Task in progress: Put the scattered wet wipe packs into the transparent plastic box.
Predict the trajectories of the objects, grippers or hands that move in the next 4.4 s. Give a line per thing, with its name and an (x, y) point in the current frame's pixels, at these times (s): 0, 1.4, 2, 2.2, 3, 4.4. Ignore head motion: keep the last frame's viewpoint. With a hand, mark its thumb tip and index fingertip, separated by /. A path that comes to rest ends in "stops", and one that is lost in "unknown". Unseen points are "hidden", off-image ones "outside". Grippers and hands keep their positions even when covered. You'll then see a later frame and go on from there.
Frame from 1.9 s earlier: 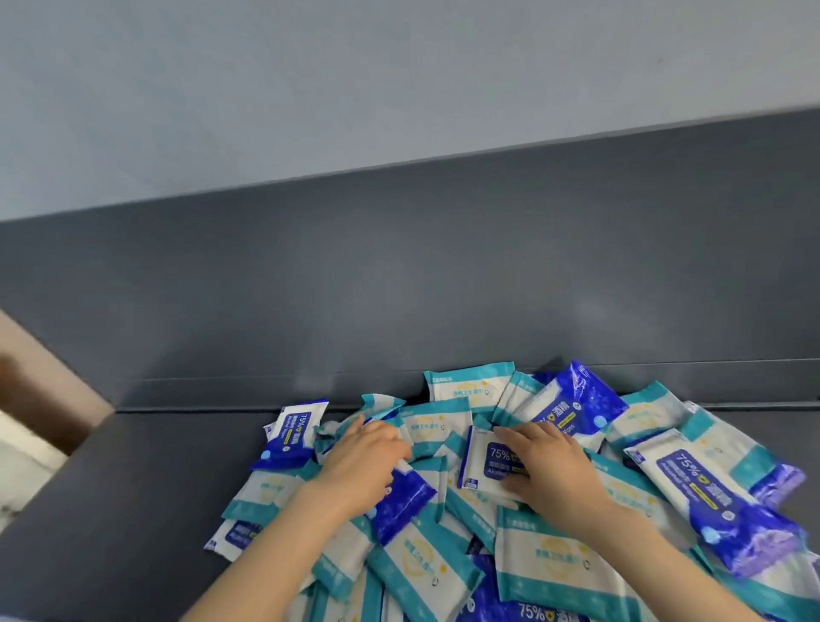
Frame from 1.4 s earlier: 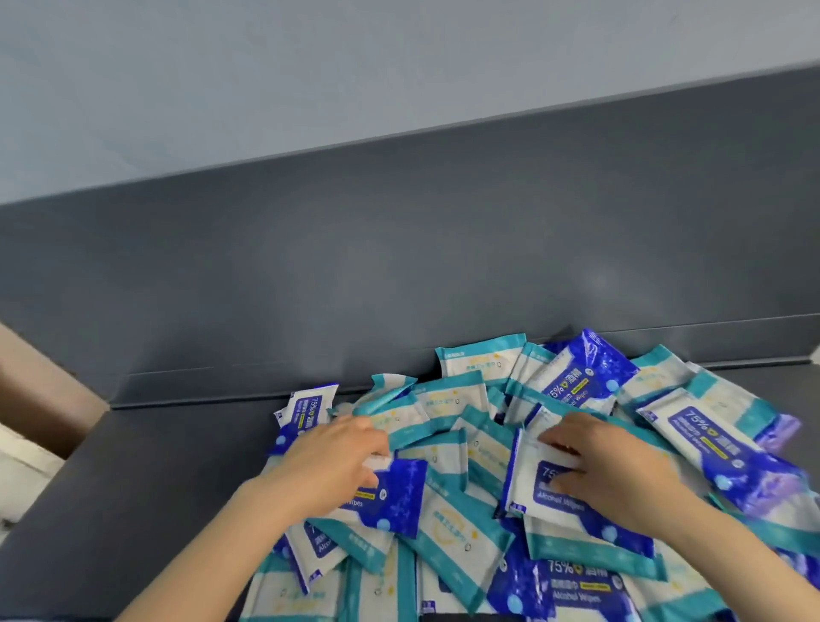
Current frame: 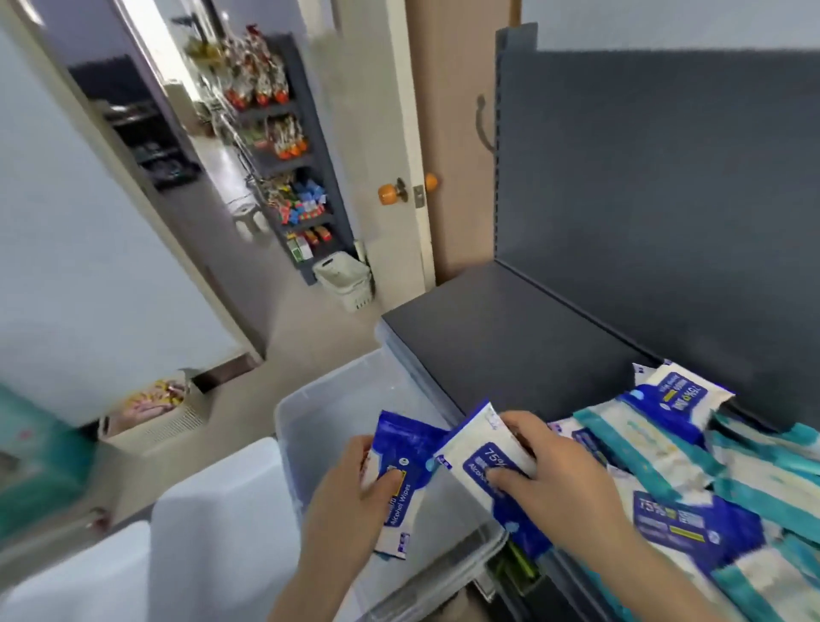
bunch of teal and blue wipe packs: (644, 446) (644, 446) (639, 474) (646, 479) (635, 425) (327, 458)
bunch of teal wipe packs: hidden (816, 585) outside outside (766, 491) (403, 486)
left hand: (393, 466)/(387, 451) (596, 439)/(619, 429) (686, 471)/(681, 453) (683, 446)/(671, 441) (661, 409)/(639, 381) (326, 435)/(312, 433)
right hand: (484, 466)/(489, 424) (758, 564)/(748, 521) outside outside (774, 448)/(795, 445) (383, 446)/(402, 442)

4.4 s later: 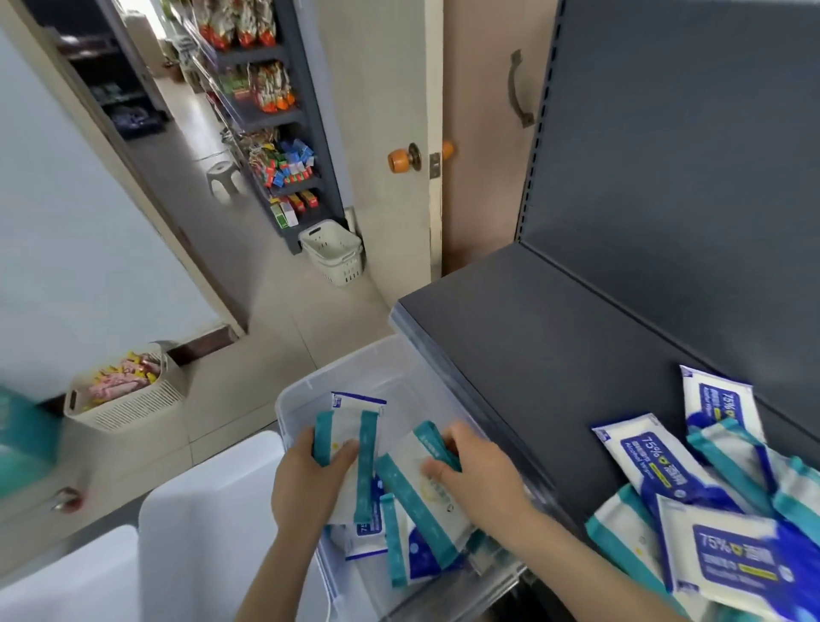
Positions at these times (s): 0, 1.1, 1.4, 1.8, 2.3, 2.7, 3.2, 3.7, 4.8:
bunch of teal and blue wipe packs: (348, 462) (384, 474) (384, 474) (384, 474) (384, 474) (384, 474) hidden hidden hidden
bunch of teal wipe packs: (429, 491) (413, 484) (413, 484) (413, 484) (413, 484) (413, 484) hidden hidden hidden
bunch of blue and teal wipe packs: (660, 464) (702, 492) (686, 510) (672, 476) (676, 560) (648, 546) (363, 459) (353, 475) hidden
bunch of blue and teal wipe packs: (737, 560) (717, 576) outside outside outside (799, 495) (448, 476) (395, 532) hidden
left hand: (352, 440)/(335, 438) (688, 466)/(716, 461) (684, 475)/(699, 466) (657, 440)/(645, 439) (683, 539)/(657, 502) (657, 514)/(621, 494) (366, 420)/(355, 420) (353, 460)/(353, 455) outside/(793, 554)
right hand: (423, 458)/(442, 452) (727, 539)/(709, 509) outside outside outside (791, 471)/outside (436, 452)/(457, 432) (391, 510)/(395, 496) outside

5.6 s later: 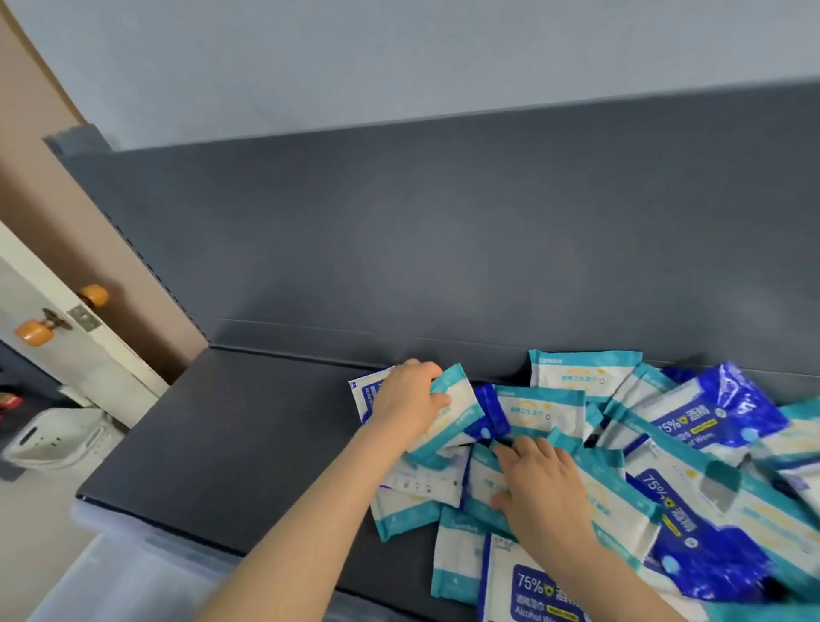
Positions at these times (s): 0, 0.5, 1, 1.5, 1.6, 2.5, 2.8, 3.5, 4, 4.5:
bunch of teal and blue wipe packs: (442, 410) (446, 425) (324, 403) (295, 503) (283, 526) outside outside outside outside outside
bunch of teal wipe packs: (502, 487) (515, 468) (406, 431) (388, 425) (388, 424) outside outside outside stops
left hand: (451, 394)/(439, 377) (453, 408)/(433, 389) (313, 380)/(293, 377) (279, 485)/(260, 488) (267, 506)/(247, 514) outside outside outside (222, 566)/(230, 543) (407, 469)/(421, 436)
right hand: (491, 480)/(490, 440) (514, 516)/(518, 463) (408, 433)/(417, 390) (401, 425)/(395, 402) (400, 429)/(398, 399) outside outside outside (293, 542)/(271, 538) (473, 500)/(468, 489)

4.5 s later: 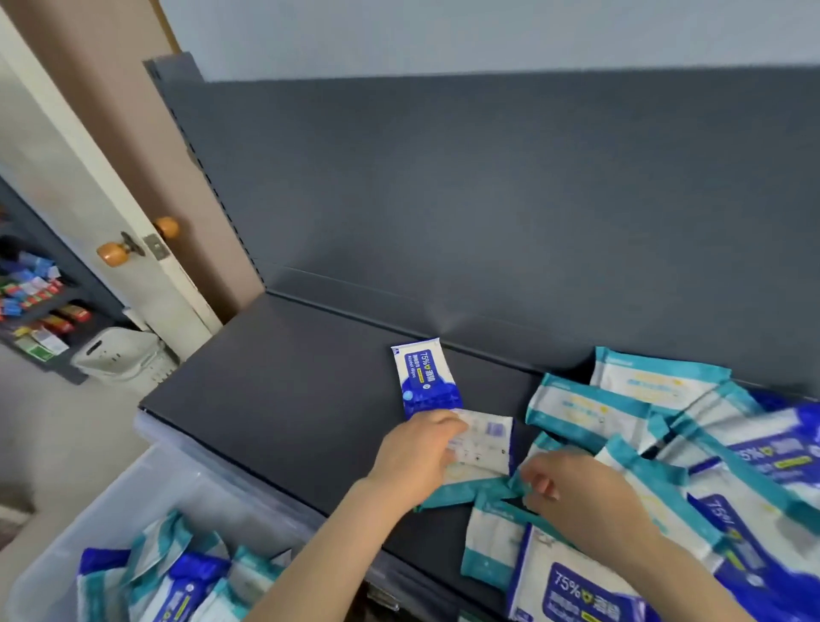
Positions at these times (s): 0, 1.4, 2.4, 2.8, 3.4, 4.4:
bunch of blue and teal wipe packs: (468, 445) (443, 475) (236, 593) outside outside hidden
bunch of blue and teal wipe packs: (577, 590) (524, 536) (320, 549) (229, 620) outside hidden
left hand: (451, 444)/(468, 414) (462, 474)/(431, 456) (213, 582)/(206, 575) outside outside (439, 454)/(453, 436)
right hand: (519, 487)/(515, 475) (492, 507)/(531, 487) (299, 532)/(310, 493) (214, 609)/(219, 571) outside/(241, 614) (555, 498)/(533, 477)

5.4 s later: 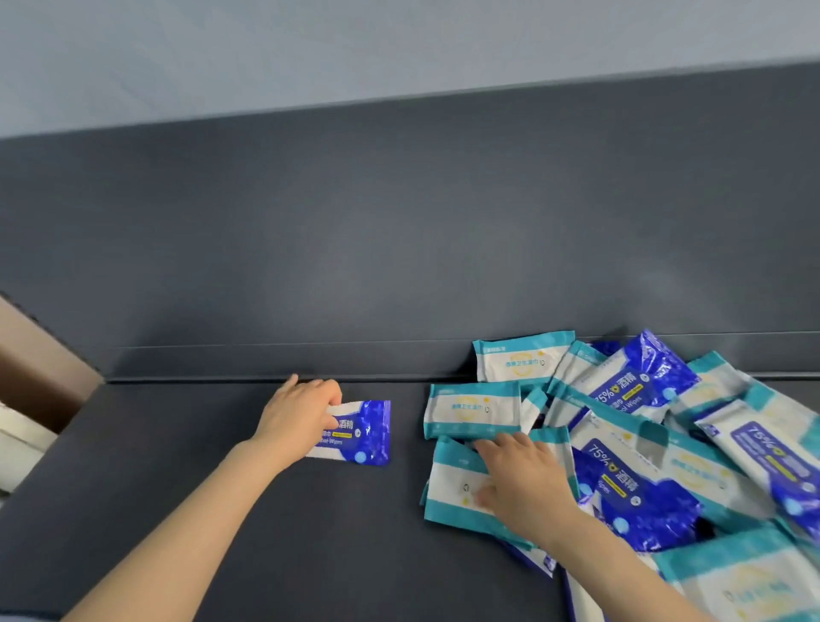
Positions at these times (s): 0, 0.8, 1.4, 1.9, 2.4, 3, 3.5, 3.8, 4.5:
bunch of blue and teal wipe packs: (346, 432) (467, 436) (533, 471) (506, 455) (505, 469) (502, 501) (351, 509) outside outside
bunch of teal wipe packs: (480, 487) (608, 467) (637, 463) (640, 455) (611, 451) (585, 442) (458, 453) (295, 529) outside
left hand: (335, 411)/(334, 403) (476, 437)/(447, 412) (551, 474)/(517, 447) (516, 457)/(493, 420) (521, 472)/(489, 446) (524, 498)/(483, 468) (364, 492)/(326, 493) (179, 603)/(142, 611) outside
right hand: (477, 475)/(468, 431) (610, 461)/(628, 461) (646, 460)/(662, 426) (638, 450)/(649, 429) (609, 446)/(612, 407) (589, 438)/(594, 397) (464, 449)/(463, 413) (312, 515)/(302, 480) outside

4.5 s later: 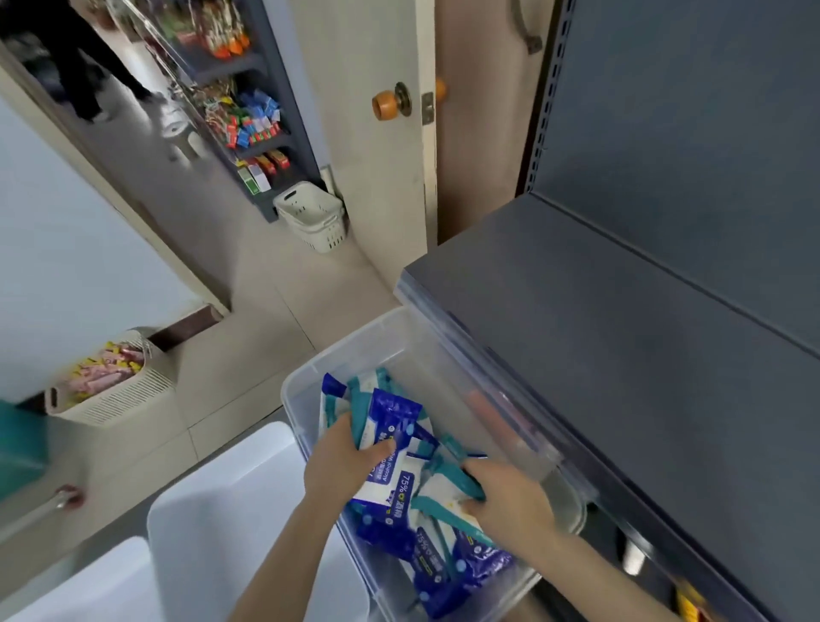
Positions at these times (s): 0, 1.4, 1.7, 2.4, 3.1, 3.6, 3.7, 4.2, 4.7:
bunch of teal and blue wipe packs: outside outside outside outside outside outside outside outside (749, 536)
left hand: (396, 439)/(374, 434) outside outside outside outside outside outside outside (749, 518)/(722, 492)
right hand: (462, 495)/(452, 468) outside outside outside outside outside outside outside outside

